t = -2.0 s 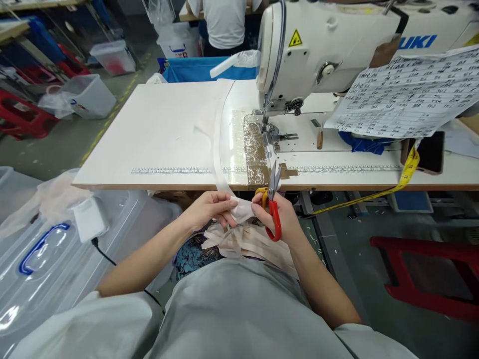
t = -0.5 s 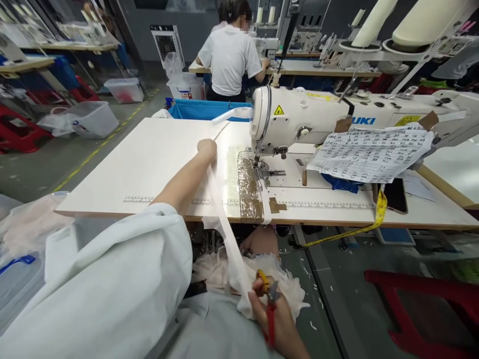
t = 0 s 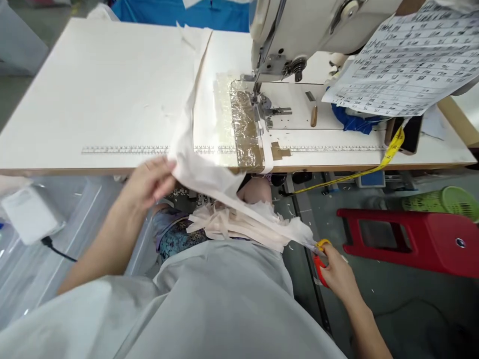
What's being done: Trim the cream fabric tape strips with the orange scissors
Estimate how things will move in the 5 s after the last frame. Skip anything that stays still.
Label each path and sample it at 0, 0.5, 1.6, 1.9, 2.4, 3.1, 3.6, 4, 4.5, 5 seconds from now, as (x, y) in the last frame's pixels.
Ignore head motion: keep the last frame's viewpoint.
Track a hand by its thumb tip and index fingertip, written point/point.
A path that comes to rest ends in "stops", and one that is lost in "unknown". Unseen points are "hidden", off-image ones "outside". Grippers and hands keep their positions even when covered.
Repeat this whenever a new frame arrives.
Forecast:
orange-handled scissors: (320, 256) (245, 235) (227, 236) (228, 236) (223, 236) (231, 230) (243, 228) (246, 231) (236, 233) (230, 233)
long cream fabric tape strip: (187, 160) (187, 161) (180, 170) (180, 169) (180, 169) (181, 154) (183, 151) (158, 157) (164, 162) (165, 164)
left hand: (181, 163)/(179, 173) (200, 225)/(204, 228) (193, 238)/(197, 245) (194, 238)/(198, 244) (191, 239)/(195, 244) (193, 234)/(199, 231) (205, 193)/(212, 191) (186, 227)/(178, 237) (203, 225)/(206, 227) (200, 223)/(202, 230)
right hand: (315, 255)/(317, 252) (235, 244)/(251, 241) (217, 244)/(235, 236) (218, 242)/(237, 238) (213, 244)/(229, 235) (219, 238)/(237, 232) (229, 235)/(240, 233) (233, 238)/(244, 239) (224, 243)/(239, 241) (219, 242)/(239, 240)

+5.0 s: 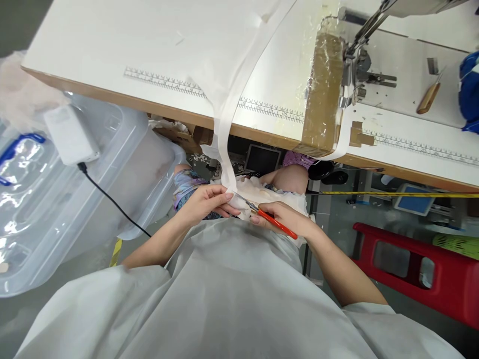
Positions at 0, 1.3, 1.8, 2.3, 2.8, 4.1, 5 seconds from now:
orange-handled scissors: (262, 213) (263, 205) (310, 220) (419, 283) (288, 226) (263, 217) (260, 215)
long cream fabric tape strip: (224, 108) (224, 113) (229, 108) (262, 105) (254, 109) (256, 121) (261, 107)
left hand: (236, 194)/(233, 202) (241, 199)/(236, 205) (266, 65)/(259, 48) (242, 92)/(236, 123) (244, 204)/(240, 205) (238, 203)/(232, 208) (239, 203)/(231, 209)
right hand: (250, 220)/(269, 223) (243, 212)/(252, 212) (286, 215)/(284, 217) (390, 269)/(379, 271) (274, 234)/(284, 237) (249, 220)/(268, 222) (248, 217)/(266, 220)

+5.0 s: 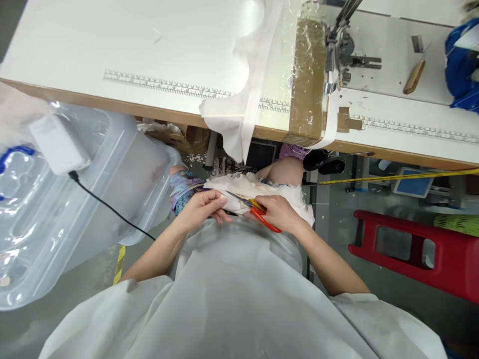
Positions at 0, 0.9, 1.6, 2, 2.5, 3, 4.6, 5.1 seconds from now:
orange-handled scissors: (256, 209) (279, 212) (265, 209) (263, 209) (262, 209) (260, 208) (367, 256) (262, 213)
long cream fabric tape strip: (245, 100) (220, 99) (215, 103) (213, 104) (214, 104) (214, 105) (239, 94) (238, 105)
left hand: (232, 199)/(226, 206) (215, 190)/(211, 196) (240, 191)/(234, 199) (238, 190)/(230, 198) (238, 191)/(230, 200) (241, 194)/(229, 201) (225, 181)/(222, 186) (229, 201)/(227, 206)
right hand: (243, 213)/(262, 214) (265, 215)/(274, 221) (253, 215)/(268, 218) (249, 215)/(269, 216) (249, 213)/(272, 214) (246, 211)/(269, 213) (346, 249)/(353, 251) (251, 222)/(268, 220)

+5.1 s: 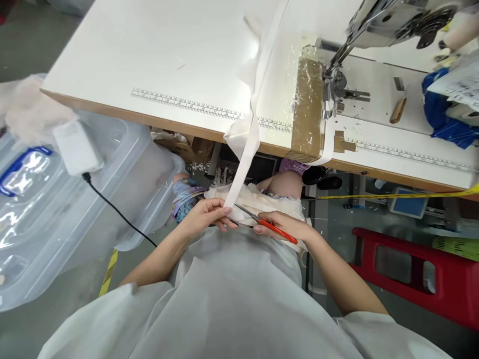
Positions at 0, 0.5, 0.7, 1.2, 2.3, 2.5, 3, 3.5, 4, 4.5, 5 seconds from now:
orange-handled scissors: (263, 222) (258, 219) (258, 218) (257, 219) (274, 222) (272, 220) (294, 224) (278, 219) (272, 216) (266, 213) (267, 213)
long cream fabric tape strip: (249, 125) (250, 131) (250, 132) (251, 132) (255, 113) (255, 113) (210, 107) (203, 116) (208, 119) (205, 122) (206, 123)
left hand: (234, 209)/(231, 214) (233, 207)/(230, 212) (233, 207)/(229, 212) (233, 207)/(228, 214) (227, 199)/(227, 199) (222, 175)/(217, 161) (193, 185)/(192, 182) (238, 202)/(233, 206) (248, 198)/(243, 202) (242, 195)/(237, 202) (244, 195)/(238, 200)
right hand: (253, 231)/(269, 230) (246, 223)/(265, 223) (245, 222)/(264, 224) (245, 220)/(263, 222) (260, 224)/(279, 226) (258, 222)/(276, 225) (278, 222)/(287, 229) (263, 222)/(279, 227) (260, 221)/(275, 223) (253, 219)/(274, 218) (253, 215)/(276, 217)

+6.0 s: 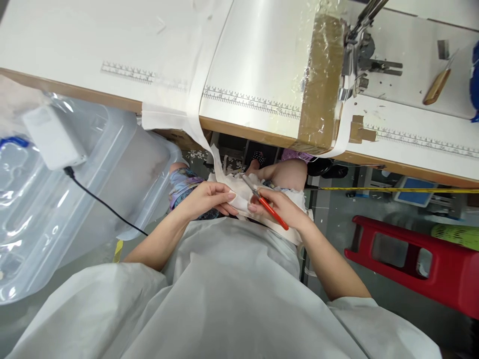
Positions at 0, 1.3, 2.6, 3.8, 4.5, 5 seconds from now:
orange-handled scissors: (264, 202) (359, 260) (257, 209) (260, 210) (265, 217) (287, 218)
long cream fabric tape strip: (192, 108) (235, 89) (237, 104) (238, 103) (245, 87) (177, 94)
left hand: (242, 195)/(234, 200) (224, 185)/(222, 191) (229, 197)/(226, 202) (226, 195)/(224, 198) (225, 164)/(219, 147) (187, 184)/(189, 182)
right hand: (246, 209)/(261, 209) (339, 254)/(347, 258) (245, 210)/(265, 213) (249, 213)/(269, 214) (250, 222)/(272, 222) (268, 219)/(281, 223)

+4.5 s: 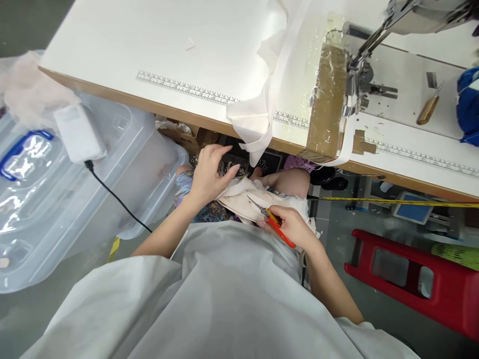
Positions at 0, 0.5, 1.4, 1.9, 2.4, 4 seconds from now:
orange-handled scissors: (272, 219) (293, 221) (268, 211) (267, 211) (265, 210) (395, 270)
long cream fabric tape strip: (262, 100) (198, 102) (199, 110) (199, 112) (200, 111) (235, 129)
left hand: (238, 167)/(232, 151) (197, 184)/(198, 183) (244, 193)/(238, 202) (243, 190)/(236, 200) (242, 191)/(234, 201) (223, 152)/(222, 157)
right hand: (258, 223)/(279, 224) (275, 221)/(286, 226) (255, 220)/(272, 220) (252, 215)/(273, 217) (251, 213)/(273, 216) (367, 259)/(366, 270)

